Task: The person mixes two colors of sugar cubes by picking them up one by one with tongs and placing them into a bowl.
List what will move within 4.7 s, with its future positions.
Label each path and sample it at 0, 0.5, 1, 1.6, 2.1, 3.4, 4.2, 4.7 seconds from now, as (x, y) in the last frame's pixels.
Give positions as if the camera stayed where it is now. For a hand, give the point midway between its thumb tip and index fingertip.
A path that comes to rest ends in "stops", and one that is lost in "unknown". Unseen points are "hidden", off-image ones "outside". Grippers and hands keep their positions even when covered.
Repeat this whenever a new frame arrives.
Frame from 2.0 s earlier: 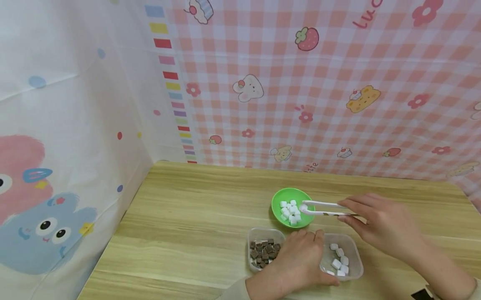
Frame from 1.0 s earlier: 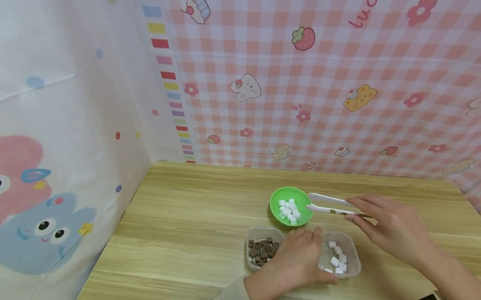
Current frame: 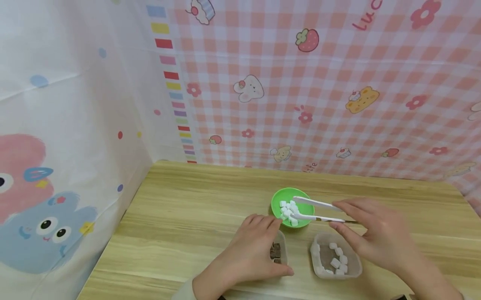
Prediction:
white tongs: (326, 212) (310, 222) (301, 233) (294, 239) (288, 240) (283, 240) (278, 242) (288, 234)
left hand: (284, 240) (268, 246) (263, 245) (263, 245) unknown
right hand: (327, 212) (310, 220) (300, 228) (295, 235) (292, 236) (293, 233) (288, 235) (293, 230)

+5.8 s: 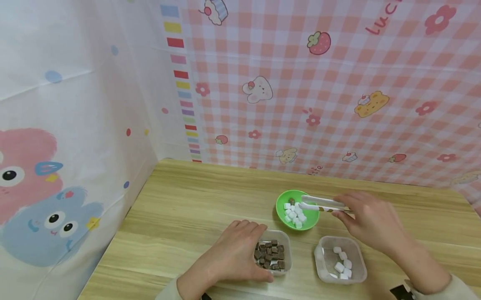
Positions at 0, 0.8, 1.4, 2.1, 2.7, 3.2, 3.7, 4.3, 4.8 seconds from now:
white tongs: (331, 206) (311, 229) (294, 245) (288, 247) (284, 250) (293, 240) (315, 216) (327, 211) (311, 226)
brown sugar cube: hidden hidden hidden hidden (266, 254) (267, 243) (285, 210) (283, 213) (283, 213)
right hand: (328, 204) (311, 225) (296, 244) (295, 249) (291, 249) (294, 239) (314, 216) (324, 211) (308, 222)

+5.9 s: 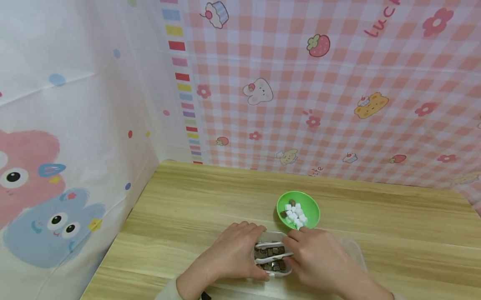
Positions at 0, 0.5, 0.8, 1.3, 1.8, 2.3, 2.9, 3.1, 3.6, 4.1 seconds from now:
white tongs: (283, 250) (280, 250) (288, 245) (315, 220) (332, 210) (328, 213) (316, 224) (310, 230) (298, 245) (284, 251)
brown sugar cube: hidden (259, 254) (262, 249) (283, 216) (297, 205) stops
right hand: (283, 248) (283, 248) (286, 243) (312, 219) (326, 209) (324, 211) (313, 222) (306, 226) (297, 242) (288, 240)

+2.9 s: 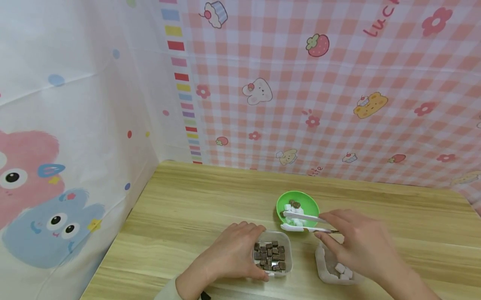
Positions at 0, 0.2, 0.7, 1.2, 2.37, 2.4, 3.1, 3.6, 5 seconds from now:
white tongs: (315, 224) (309, 230) (298, 244) (283, 251) (277, 248) (279, 247) (324, 206) (335, 205) (296, 237)
brown sugar cube: hidden hidden hidden hidden (267, 259) (268, 258) (291, 210) (295, 213) (295, 213)
right hand: (313, 221) (305, 225) (297, 241) (288, 240) (282, 238) (283, 237) (322, 204) (332, 203) (294, 234)

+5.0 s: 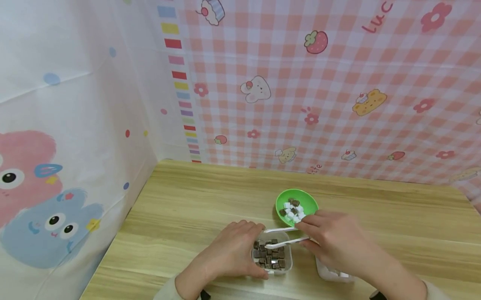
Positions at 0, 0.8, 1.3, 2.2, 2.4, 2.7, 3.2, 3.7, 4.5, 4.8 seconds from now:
white tongs: (295, 235) (282, 249) (281, 250) (283, 247) (285, 245) (283, 249) (279, 252) (286, 245) (324, 203) (331, 204)
brown sugar cube: hidden hidden hidden hidden hidden hidden (260, 264) (264, 253) (292, 196) (290, 206)
right hand: (293, 232) (285, 247) (285, 247) (286, 243) (285, 242) (289, 248) (285, 246) (289, 241) (322, 202) (327, 203)

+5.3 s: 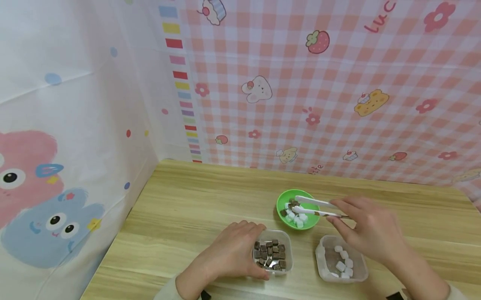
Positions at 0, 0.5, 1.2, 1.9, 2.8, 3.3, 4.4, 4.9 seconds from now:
white tongs: (326, 209) (308, 227) (294, 244) (285, 249) (281, 254) (278, 254) (303, 227) (323, 207)
brown sugar cube: hidden hidden hidden hidden hidden (274, 256) (272, 227) (293, 201)
right hand: (324, 207) (306, 223) (298, 241) (296, 243) (296, 249) (292, 248) (302, 224) (321, 209)

